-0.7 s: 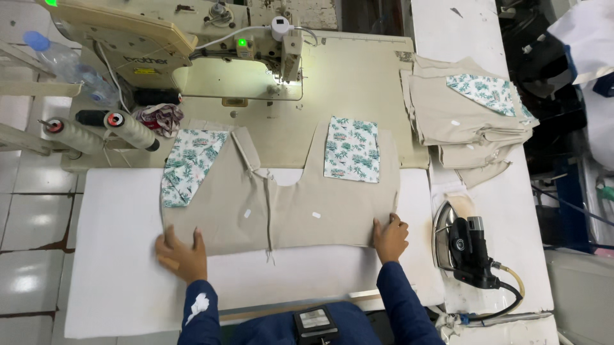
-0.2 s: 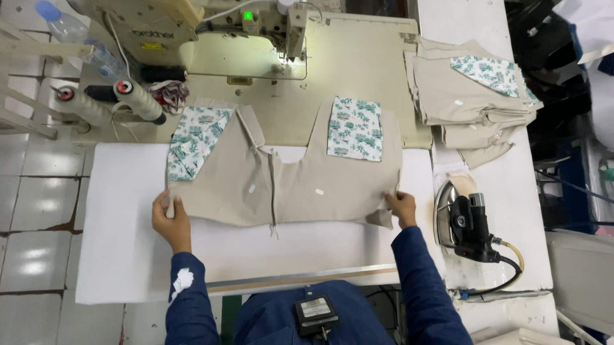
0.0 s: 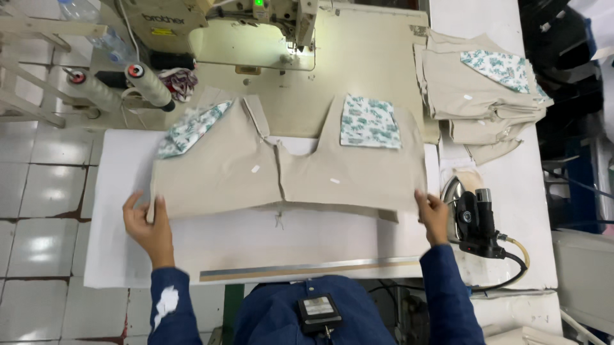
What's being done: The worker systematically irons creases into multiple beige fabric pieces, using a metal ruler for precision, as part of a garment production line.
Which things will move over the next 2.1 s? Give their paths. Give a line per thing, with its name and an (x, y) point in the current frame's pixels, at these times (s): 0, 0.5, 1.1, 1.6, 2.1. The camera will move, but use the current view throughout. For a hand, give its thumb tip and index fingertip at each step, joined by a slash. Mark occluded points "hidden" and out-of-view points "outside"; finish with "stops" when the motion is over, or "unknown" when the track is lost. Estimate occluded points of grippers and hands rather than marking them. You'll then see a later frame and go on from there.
beige fabric piece with floral pockets: (288, 171) (294, 189) stops
long metal ruler: (311, 268) (311, 268) (301, 263) (306, 229) (309, 224)
left hand: (164, 203)/(146, 197) (239, 239)/(232, 225) (265, 269)/(256, 265) (271, 230)/(264, 223) (363, 261)/(363, 246)
right hand: (416, 195)/(416, 202) (375, 253)/(375, 237) (317, 270)/(320, 263) (376, 240)/(377, 234) (395, 249)/(397, 242)

